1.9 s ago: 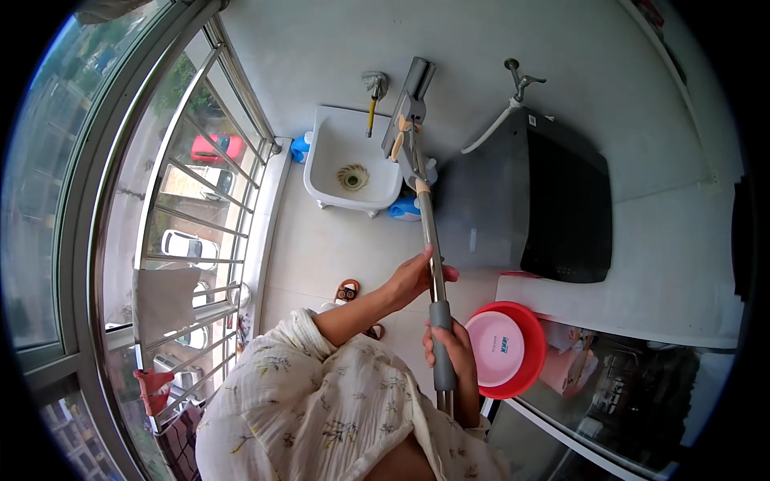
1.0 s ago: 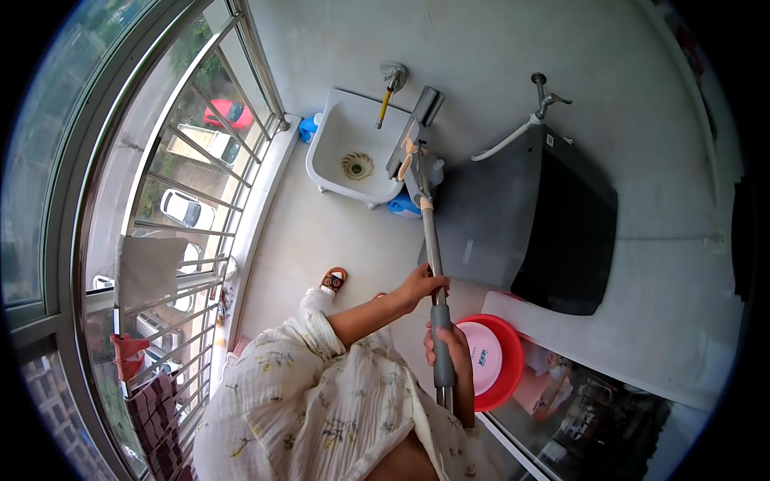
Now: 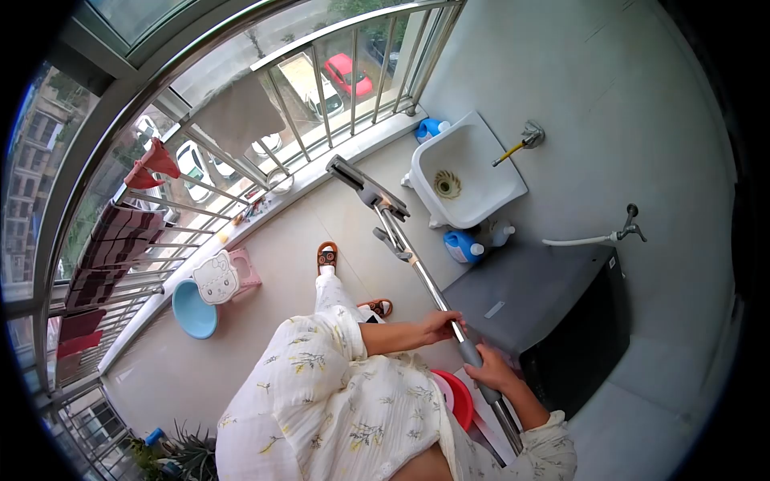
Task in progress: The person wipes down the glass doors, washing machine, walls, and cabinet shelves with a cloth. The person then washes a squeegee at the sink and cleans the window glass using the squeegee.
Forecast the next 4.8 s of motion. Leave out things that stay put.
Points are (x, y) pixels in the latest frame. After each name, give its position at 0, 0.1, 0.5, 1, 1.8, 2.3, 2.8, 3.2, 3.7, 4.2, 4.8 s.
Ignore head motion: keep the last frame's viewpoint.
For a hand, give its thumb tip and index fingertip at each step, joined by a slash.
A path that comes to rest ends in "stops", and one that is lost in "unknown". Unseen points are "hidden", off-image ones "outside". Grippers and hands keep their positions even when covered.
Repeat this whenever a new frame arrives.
sponge mop with metal pole and gray grips: (427, 280) (415, 268) (403, 217) (375, 165) (359, 99) stops
white cleaning cloth: (238, 118) (238, 118) (238, 118) (238, 118) (238, 118) (238, 118) (238, 118) (231, 106) (425, 395) (382, 450) (403, 469)
left hand: (461, 313)/(461, 316) (440, 282)/(442, 285) (388, 207)/(395, 210) (366, 161)/(373, 164) (232, 128)/(212, 127) (252, 127)/(254, 130) (195, 127)/(203, 135) (227, 106)/(231, 111) (381, 437)/(388, 425) (398, 458)/(393, 450) outside
right hand: (465, 369)/(471, 359) (446, 329)/(456, 320) (367, 215)/(368, 205) (323, 144)/(342, 132) (352, 64)/(365, 57) (249, 81)/(265, 75) (212, 116)/(215, 121) (369, 308)/(368, 311) (419, 435)/(407, 420) outside/(397, 477) outside

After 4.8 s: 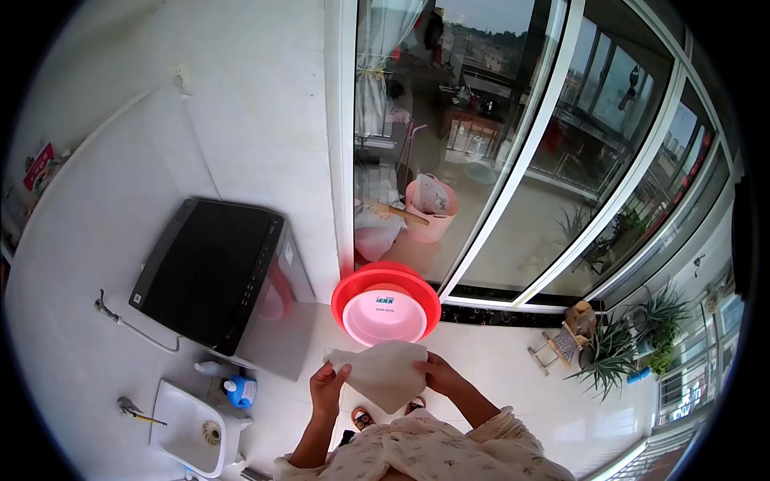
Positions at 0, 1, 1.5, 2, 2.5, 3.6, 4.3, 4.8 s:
white cleaning cloth: (385, 373) (355, 220) (361, 202) (372, 161) (403, 220) (503, 74) outside outside
left hand: (346, 369)/(347, 362) (355, 195)/(353, 187) (322, 170)/(322, 169) (329, 139)/(318, 148) (386, 202)/(393, 199) (379, 145)/(382, 145) (417, 87)/(415, 78) (398, 80)/(388, 60)
right hand: (413, 363)/(404, 351) (378, 236)/(366, 237) (412, 175)/(395, 174) (428, 160)/(434, 159) (437, 204)/(441, 206) (519, 68)/(522, 59) (450, 4)/outside outside

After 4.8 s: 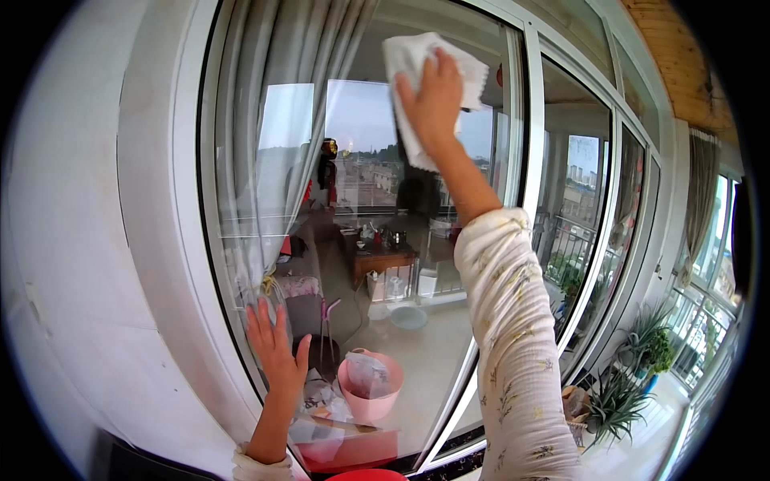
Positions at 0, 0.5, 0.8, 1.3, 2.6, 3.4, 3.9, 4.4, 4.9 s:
white cleaning cloth: (431, 87) (474, 48) (258, 55) (437, 200) (453, 277) (382, 315) (469, 281) (494, 187) (483, 100)
left hand: (304, 334)/(279, 305) (301, 416)/(289, 397) (285, 410)/(276, 393) (278, 442)/(274, 431) (308, 444)/(308, 436) (310, 445)/(311, 437) (324, 460)/(323, 452) (374, 446)/(376, 438) (356, 439)/(358, 431)
right hand: (400, 78)/(423, 58) (447, 24)/(479, 26) (233, 63)/(240, 25) (421, 209)/(442, 180) (438, 276)/(466, 259) (364, 334)/(372, 318) (454, 290)/(471, 267) (474, 186)/(492, 165) (460, 88)/(481, 73)

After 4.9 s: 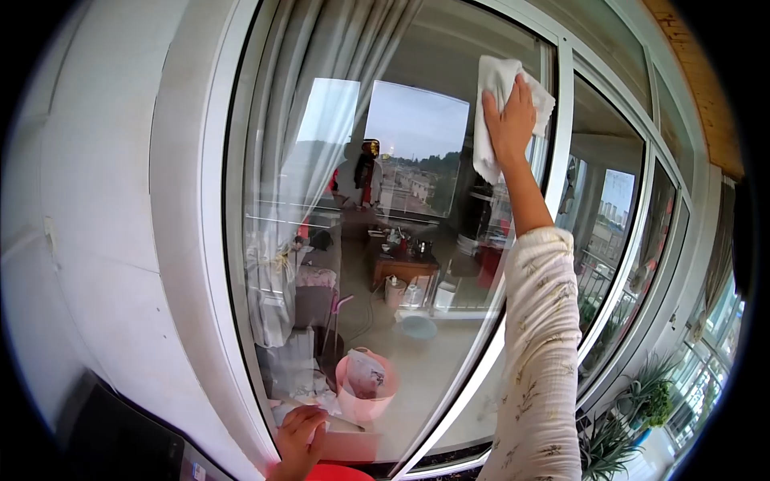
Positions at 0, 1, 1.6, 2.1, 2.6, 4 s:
white cleaning cloth: (508, 108) (555, 175) (525, 259) (572, 107) (603, 128) (580, 285)
left hand: (324, 423)/(327, 415) (505, 350)/(516, 330) (527, 337)/(532, 322) (520, 348)/(528, 329) (517, 321)/(520, 306) (520, 313)/(525, 300)
right hand: (485, 94)/(507, 82) (539, 182)/(549, 157) (525, 280)/(520, 269) (563, 101)/(573, 85) (595, 115)/(606, 109) (569, 294)/(584, 279)

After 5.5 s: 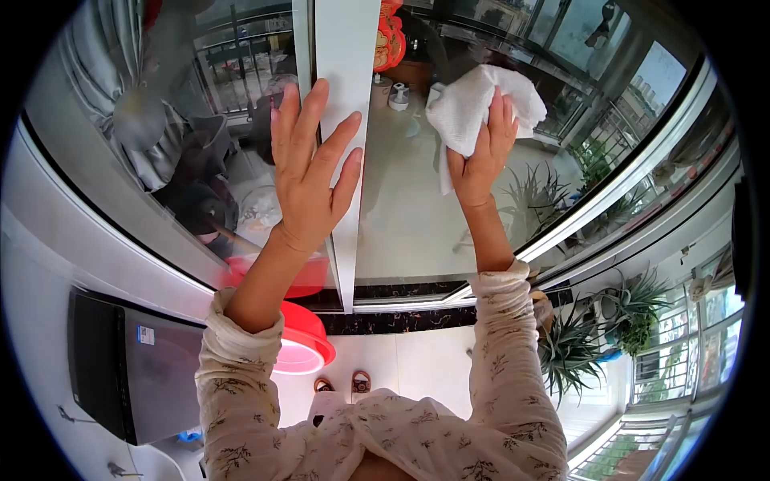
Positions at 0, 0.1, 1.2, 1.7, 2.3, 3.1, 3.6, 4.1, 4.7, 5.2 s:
white cleaning cloth: (479, 108) (454, 100) (269, 271) (207, 233) (202, 243) (198, 277) (278, 291) (269, 295) (253, 295) (345, 300)
left hand: (353, 149)/(358, 119) (321, 194)/(321, 168) (210, 403)/(202, 393) (210, 397)/(205, 388) (242, 403)/(237, 397) (244, 411)/(241, 407) (254, 418)/(252, 414) (274, 415)/(271, 411) (333, 420)/(329, 417) (365, 440)/(362, 437)
right hand: (452, 133)/(470, 108) (436, 132)/(444, 109) (274, 276)/(263, 275) (218, 247)/(202, 242) (211, 253)/(202, 249) (203, 286)/(200, 284) (282, 298)/(283, 296) (274, 304)/(271, 304) (262, 302)/(257, 301) (352, 306)/(351, 305)

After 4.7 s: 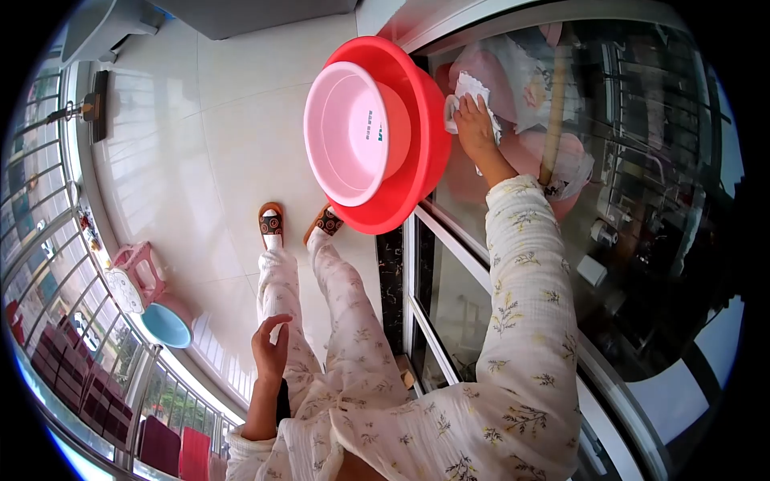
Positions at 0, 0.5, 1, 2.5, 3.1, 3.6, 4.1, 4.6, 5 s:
white cleaning cloth: (472, 106) (466, 272) (549, 391) (435, 313) (464, 324) (449, 305) (444, 310) (431, 272) (425, 233)
left hand: (285, 325)/(288, 318) (269, 369)/(272, 364) (270, 394)/(272, 390) (351, 394)/(353, 392) (354, 398)/(355, 395) (347, 397)/(348, 395) (343, 400)/(344, 398) (339, 362)/(340, 359) (358, 353)/(359, 351)
right hand: (460, 123)/(459, 111) (458, 282)/(457, 276) (541, 393)/(550, 383) (432, 321)/(432, 317) (460, 327)/(460, 316) (444, 308)/(445, 300) (439, 315)/(440, 311) (428, 278)/(427, 272) (422, 236)/(421, 232)

